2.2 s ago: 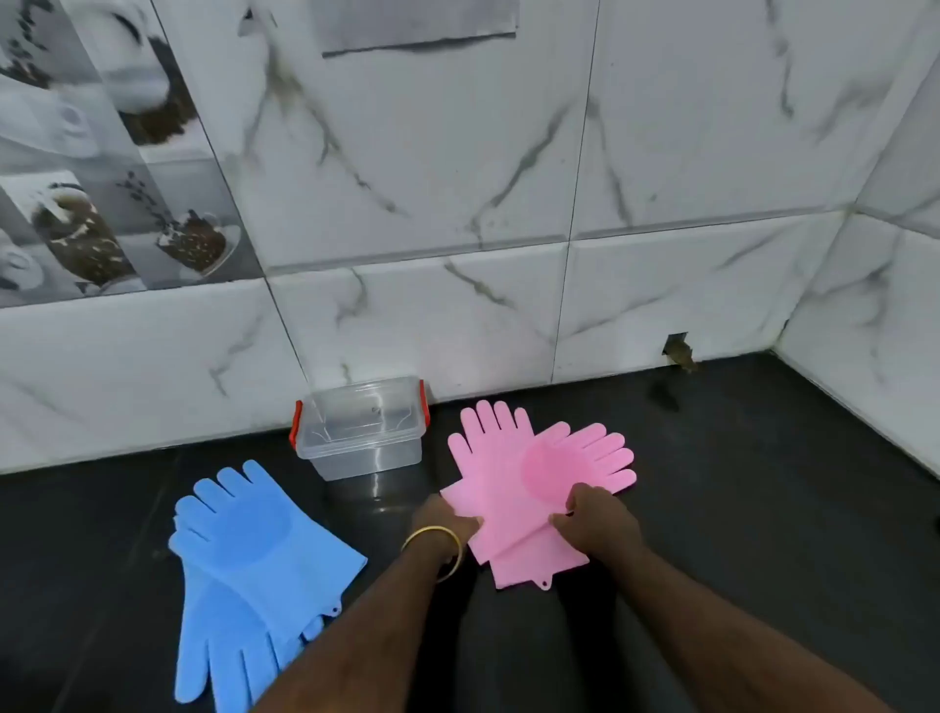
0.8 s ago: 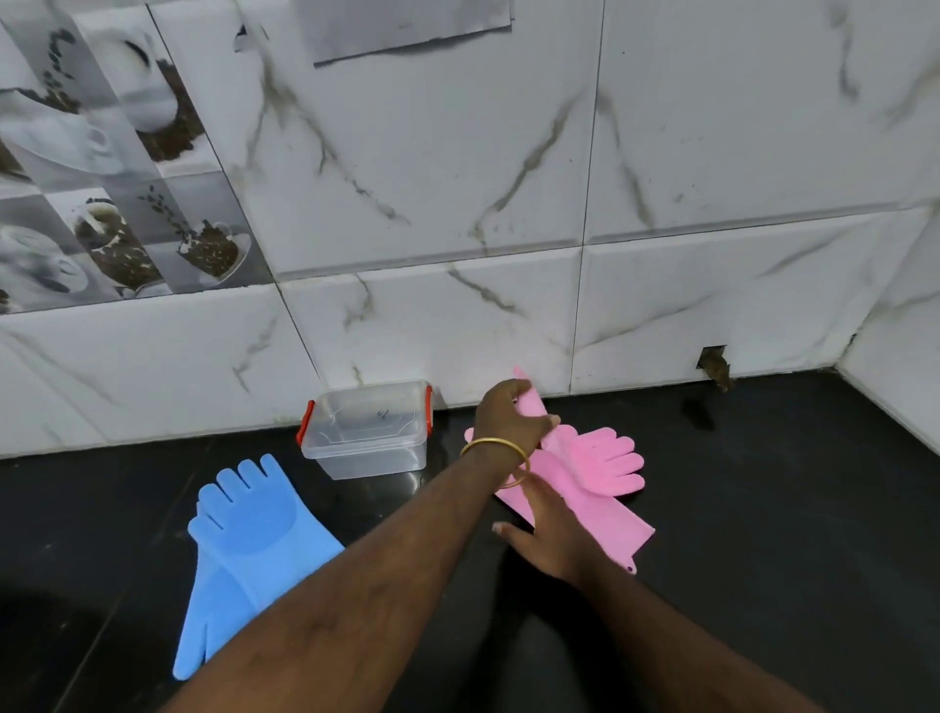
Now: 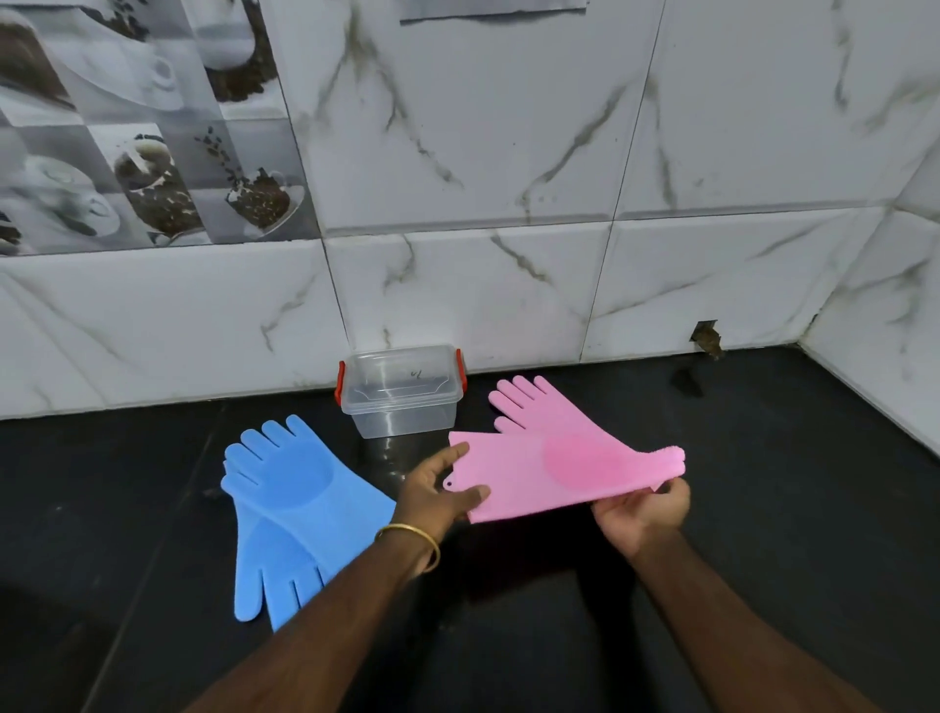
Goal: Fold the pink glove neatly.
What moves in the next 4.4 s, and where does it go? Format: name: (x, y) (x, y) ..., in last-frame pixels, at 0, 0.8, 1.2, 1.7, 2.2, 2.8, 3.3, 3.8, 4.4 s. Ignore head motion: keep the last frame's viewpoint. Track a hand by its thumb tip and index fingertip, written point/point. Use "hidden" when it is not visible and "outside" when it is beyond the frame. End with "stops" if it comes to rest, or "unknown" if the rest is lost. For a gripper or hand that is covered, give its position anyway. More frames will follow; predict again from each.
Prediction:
pink silicone glove: (558, 470) (545, 508) (553, 505) (559, 496) stops
pink silicone glove: (551, 415) (551, 415) (551, 415) (583, 417) (592, 398) (549, 352) (548, 349) (582, 334) (593, 392)
left hand: (487, 494)/(467, 447) (457, 541)/(439, 485) (469, 530)/(443, 480) (489, 547)/(490, 507) (488, 553)/(490, 508) (567, 321)/(612, 364) (540, 317)/(528, 312) (540, 307)/(554, 311) (489, 402)/(499, 384)
right hand: (660, 457)/(629, 444) (625, 500)/(635, 480) (645, 481)/(666, 474) (641, 459)/(646, 469) (631, 369)/(622, 364) (561, 342)/(556, 339) (555, 385)/(545, 378) (513, 379)/(527, 355) (665, 368)/(626, 370)

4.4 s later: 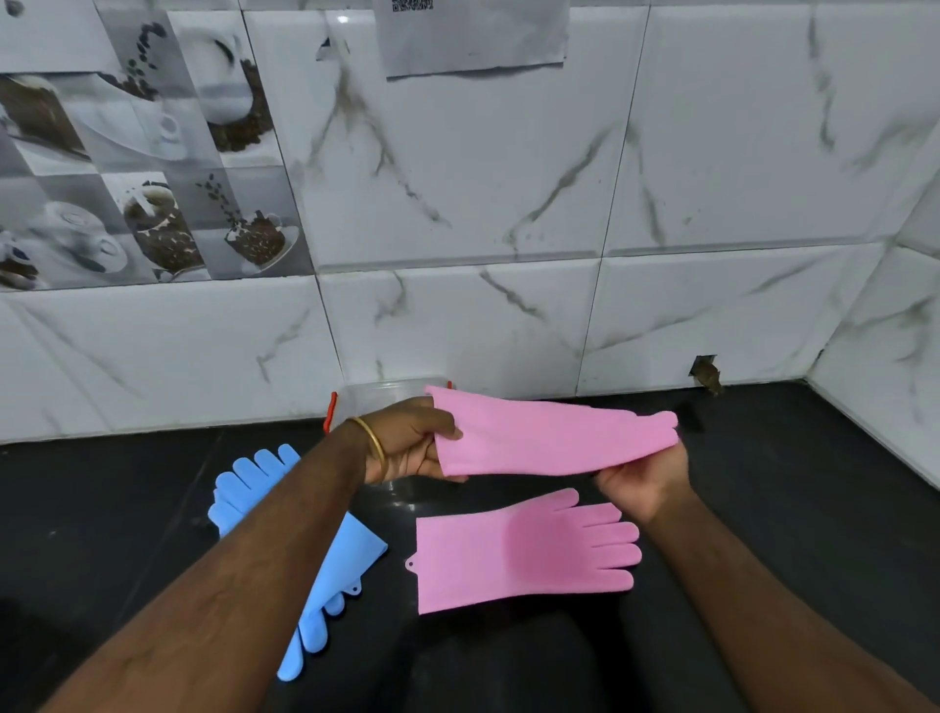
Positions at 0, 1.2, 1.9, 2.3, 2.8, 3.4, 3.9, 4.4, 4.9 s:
pink silicone glove: (523, 551) hidden hidden hidden hidden hidden hidden (546, 573) (568, 528)
pink silicone glove: (551, 438) (529, 549) (526, 551) (523, 552) (523, 553) (544, 549) (548, 547) (618, 528) hidden
left hand: (462, 441)/(477, 422) (431, 562)/(419, 535) (422, 553)/(414, 553) (415, 555)/(411, 548) (425, 559)/(404, 536) (444, 548)/(417, 518) (460, 557)/(451, 505) (556, 523)/(549, 509) (602, 552)/(584, 493)
right hand: (649, 409)/(609, 409) (612, 523)/(596, 522) (606, 533)/(623, 512) (608, 534)/(630, 507) (612, 543)/(609, 523) (465, 525)/(496, 484) (486, 500)/(499, 476) (550, 496)/(531, 506) (590, 530)/(584, 517)

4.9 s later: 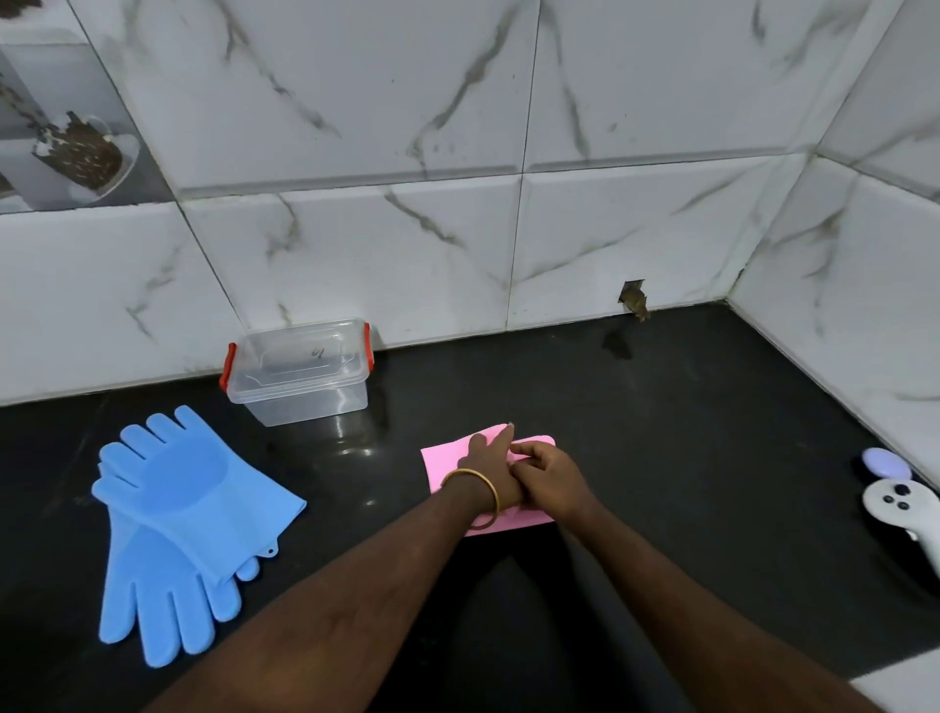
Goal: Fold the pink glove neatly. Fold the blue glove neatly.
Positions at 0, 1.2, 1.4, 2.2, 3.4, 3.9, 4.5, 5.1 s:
pink silicone glove: (485, 468) (489, 481) (488, 482) (494, 404) (474, 452) (475, 450) stops
blue silicone glove: (198, 492) (198, 492) (198, 492) (198, 492) (198, 492) (198, 492) (206, 471) (125, 489)
left hand: (526, 484)/(510, 428) (478, 494)/(439, 473) (475, 486)/(442, 465) (480, 421)/(497, 409) (445, 478)/(443, 469) (448, 474)/(419, 453) (298, 486)/(283, 481) (161, 563)/(181, 554)
right hand: (513, 464)/(508, 451) (522, 487)/(513, 482) (522, 485)/(509, 479) (494, 369)/(479, 398) (517, 474)/(520, 461) (508, 464)/(527, 449) (344, 495)/(368, 472) (239, 462)/(234, 472)

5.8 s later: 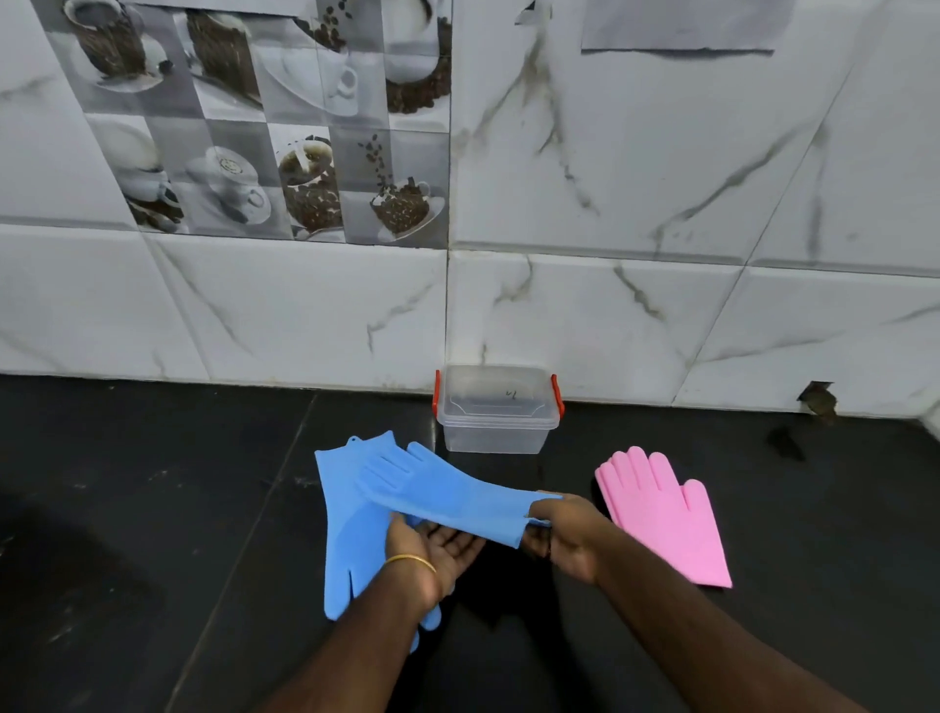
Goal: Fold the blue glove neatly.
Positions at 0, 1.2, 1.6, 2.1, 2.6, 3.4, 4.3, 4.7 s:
blue silicone glove: (445, 492) (547, 559) (561, 561) (561, 561) (561, 561) (561, 561) hidden hidden
blue silicone glove: (357, 522) (357, 522) (348, 513) (416, 496) (497, 482) (538, 443) (513, 542) (510, 541)
left hand: (411, 501)/(455, 502) (402, 535)/(381, 536) (371, 543)/(365, 525) (398, 439)/(422, 440) (477, 437)/(510, 417) (426, 448)/(468, 471) (429, 513)/(424, 501) (422, 515)/(414, 506)
right hand: (525, 518)/(516, 498) (592, 533)/(599, 503) (573, 535)/(582, 511) (447, 590)/(432, 575) (535, 453)/(512, 443) (618, 390)/(561, 383) (605, 544)/(597, 527) (595, 557)/(596, 537)

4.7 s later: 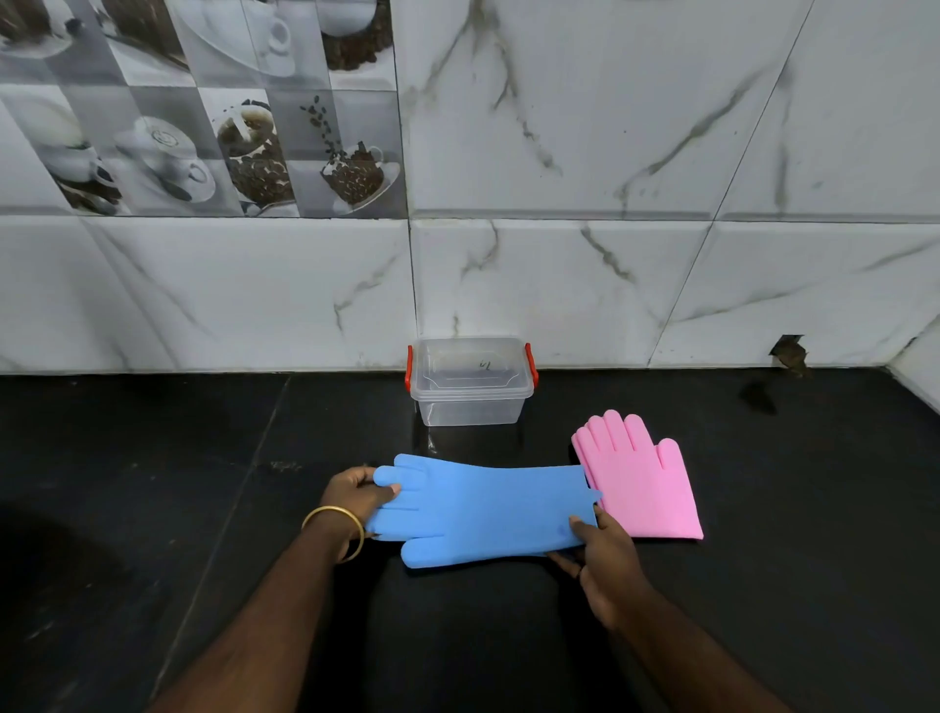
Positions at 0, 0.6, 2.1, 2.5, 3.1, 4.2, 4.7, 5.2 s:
blue silicone glove: hidden hidden hidden hidden hidden (442, 505) (422, 514) (420, 481)
blue silicone glove: (482, 510) (482, 512) (469, 500) (467, 502) (463, 502) (363, 494) (354, 499) hidden
left hand: (399, 490)/(392, 483) (391, 491)/(376, 503) (476, 545)/(480, 539) (479, 558)/(483, 538) (483, 557)/(508, 526) (438, 505)/(438, 466) (400, 509)/(435, 477) (408, 417)/(430, 476)
right hand: (570, 520)/(572, 500) (577, 544)/(596, 532) (553, 472)/(560, 472) (564, 477)/(573, 462) (540, 503)/(567, 483) (485, 476)/(502, 473) (457, 515)/(472, 514) (452, 468)/(456, 460)

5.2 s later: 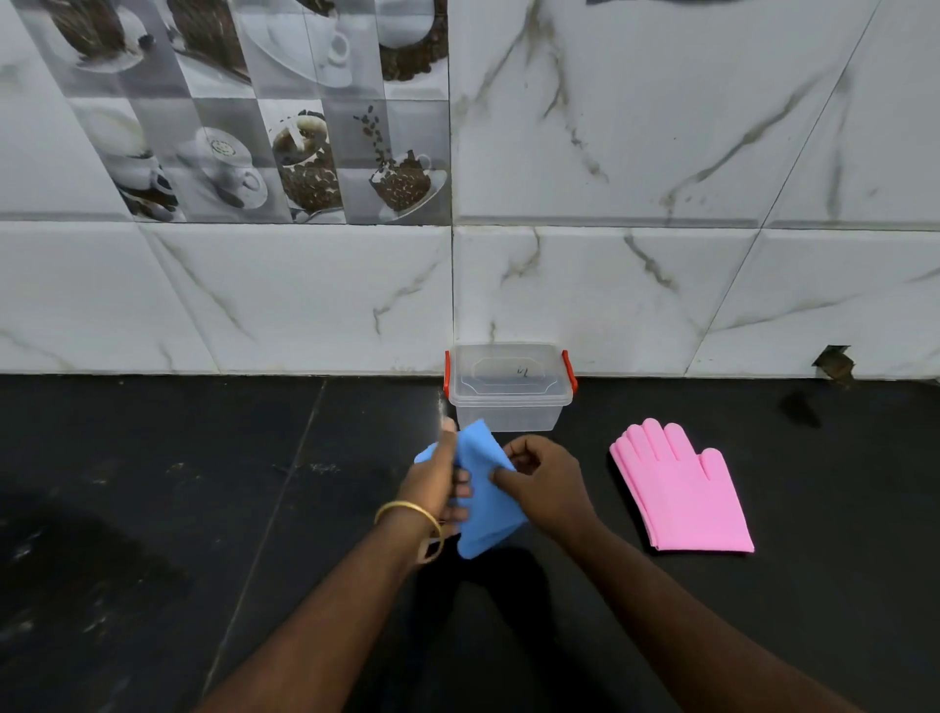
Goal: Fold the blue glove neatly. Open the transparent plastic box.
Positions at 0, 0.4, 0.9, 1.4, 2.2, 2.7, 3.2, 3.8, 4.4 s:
blue silicone glove: (482, 488) (489, 494) (449, 521) (389, 526) (403, 513) stops
transparent plastic box with red latches: (510, 387) (510, 387) (510, 387) (510, 387) (510, 387) (507, 384) (522, 418) (536, 481) (547, 494)
left hand: (456, 422)/(475, 482) (471, 485)/(471, 480) (412, 521)/(428, 507) (357, 564)/(351, 552) (467, 416)/(432, 394) (490, 376)/(451, 348) (504, 412)/(459, 380) (519, 483)/(469, 441) (483, 480)/(463, 456)
right hand: (498, 475)/(502, 467) (497, 518)/(502, 471) (478, 510)/(474, 513) (425, 550)/(429, 533) (552, 436)/(568, 427) (532, 373)/(549, 347) (551, 410)/(559, 384) (573, 477)/(581, 441) (499, 476)/(515, 430)

